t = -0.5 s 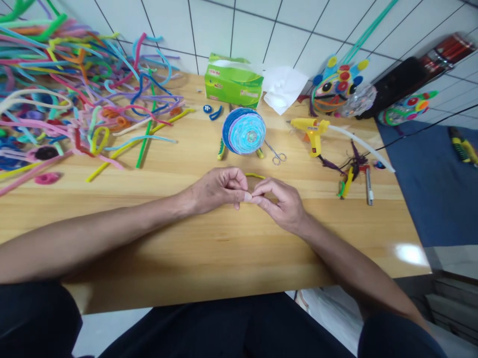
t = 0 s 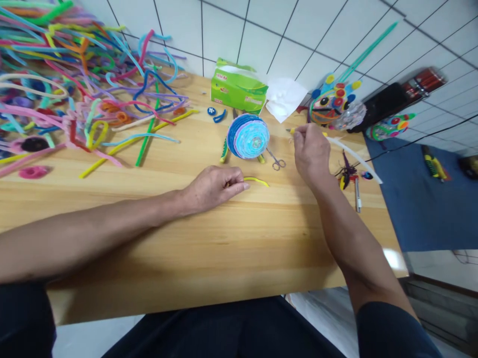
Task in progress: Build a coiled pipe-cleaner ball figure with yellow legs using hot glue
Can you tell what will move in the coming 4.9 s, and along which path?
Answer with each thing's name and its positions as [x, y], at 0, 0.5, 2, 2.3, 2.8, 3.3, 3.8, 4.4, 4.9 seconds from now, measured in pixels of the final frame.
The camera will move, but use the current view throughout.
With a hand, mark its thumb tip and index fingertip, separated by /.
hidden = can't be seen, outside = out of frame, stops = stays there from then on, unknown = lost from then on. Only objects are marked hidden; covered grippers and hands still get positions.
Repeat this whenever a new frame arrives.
short yellow pipe cleaner: [252, 179] [252, 179] [269, 185] [266, 187] [255, 184] [251, 185] [254, 185] stops
left hand: [247, 186]/[235, 191] [230, 180]/[230, 173] [249, 200]/[232, 205] [259, 198]/[250, 200] [256, 199]/[240, 201] [255, 188]/[248, 194] [257, 190]/[246, 198] [258, 189]/[238, 202] [260, 192]/[237, 203]
right hand: [293, 130]/[295, 133] [270, 173]/[268, 174] [286, 164]/[276, 177] [282, 166]/[272, 176] [270, 170]/[265, 178] [262, 178]/[259, 184] [260, 178]/[260, 185] [259, 181]/[260, 188] [258, 181]/[255, 186]

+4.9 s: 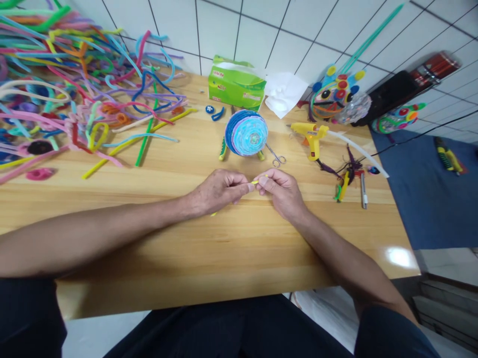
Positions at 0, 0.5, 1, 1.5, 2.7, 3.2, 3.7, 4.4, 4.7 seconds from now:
left hand: [259, 189]/[236, 201] [255, 185]/[248, 196] [254, 188]/[242, 203] [255, 193]/[244, 205] [255, 190]/[253, 191] [257, 192]/[258, 192] [255, 195]/[260, 193] [255, 192]/[259, 187] [256, 192]/[259, 188]
right hand: [256, 177]/[254, 183] [260, 173]/[257, 179] [262, 174]/[253, 176] [263, 171]/[260, 178] [265, 172]/[262, 178] [264, 171]/[261, 180] [269, 165]/[269, 182] [265, 170]/[264, 183] [267, 169]/[265, 182]

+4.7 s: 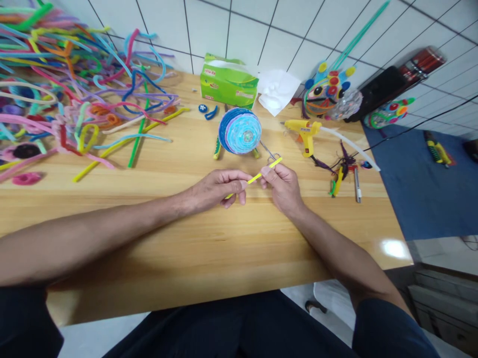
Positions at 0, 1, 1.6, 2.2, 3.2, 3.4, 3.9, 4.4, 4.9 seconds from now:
short yellow pipe cleaner: [254, 179] [262, 172] [258, 175] [255, 177] [263, 173] [263, 171] [261, 172] [266, 166] [273, 165]
left hand: [251, 189]/[254, 186] [250, 191]/[248, 195] [253, 192]/[246, 198] [251, 192]/[235, 201] [254, 190]/[243, 197] [253, 187]/[250, 189] [251, 188]/[251, 192] [250, 185]/[248, 187] [246, 183]/[245, 181]
right hand: [261, 166]/[260, 180] [252, 175]/[256, 184] [255, 170]/[260, 182] [251, 172]/[254, 182] [249, 176]/[252, 181] [252, 173]/[251, 177] [252, 175]/[253, 181] [262, 162]/[266, 172] [266, 163]/[267, 174]

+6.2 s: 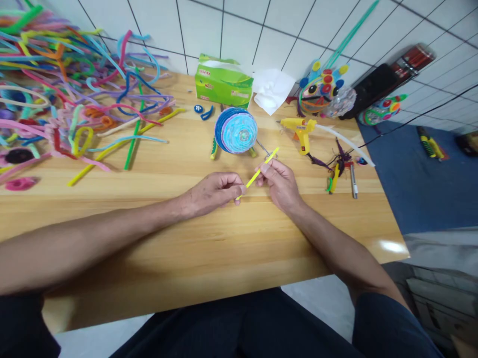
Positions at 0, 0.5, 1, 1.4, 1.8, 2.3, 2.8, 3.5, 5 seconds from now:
short yellow pipe cleaner: [257, 174] [260, 178] [260, 179] [261, 179] [255, 184] stops
yellow hot glue gun: [300, 129] [300, 129] [300, 129] [300, 129] [300, 129] [300, 129] [301, 126] [310, 126] [291, 133]
left hand: [248, 192]/[238, 200] [250, 196]/[235, 206] [251, 200]/[237, 207] [249, 200]/[237, 205] [235, 165]/[226, 162] [235, 156]/[240, 111] [240, 158]/[237, 113] [242, 158]/[240, 112] [245, 160]/[241, 113]
right hand: [259, 162]/[257, 172] [272, 152]/[274, 163] [270, 152]/[273, 162] [273, 152]/[274, 161] [262, 160]/[271, 174] [305, 144]/[315, 142] [296, 139]/[300, 137] [290, 135]/[297, 133] [282, 145]/[288, 139]

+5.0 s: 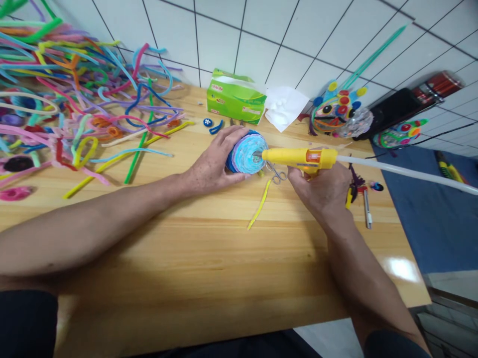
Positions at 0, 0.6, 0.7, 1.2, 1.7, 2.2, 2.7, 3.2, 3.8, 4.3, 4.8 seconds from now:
right hand: [292, 167]/[299, 160] [294, 166]/[301, 158] [294, 166]/[300, 158] [294, 166]/[300, 161] [297, 168]/[302, 170] stops

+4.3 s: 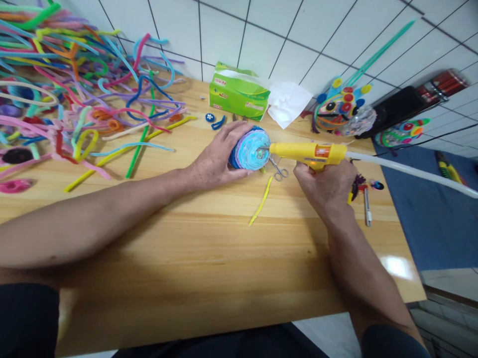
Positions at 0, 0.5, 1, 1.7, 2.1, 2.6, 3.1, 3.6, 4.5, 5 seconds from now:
right hand: [302, 165]/[306, 166] [300, 165]/[305, 169] [301, 164]/[305, 169] [301, 166]/[307, 170] [291, 162]/[303, 170] [300, 165]/[307, 172] stops

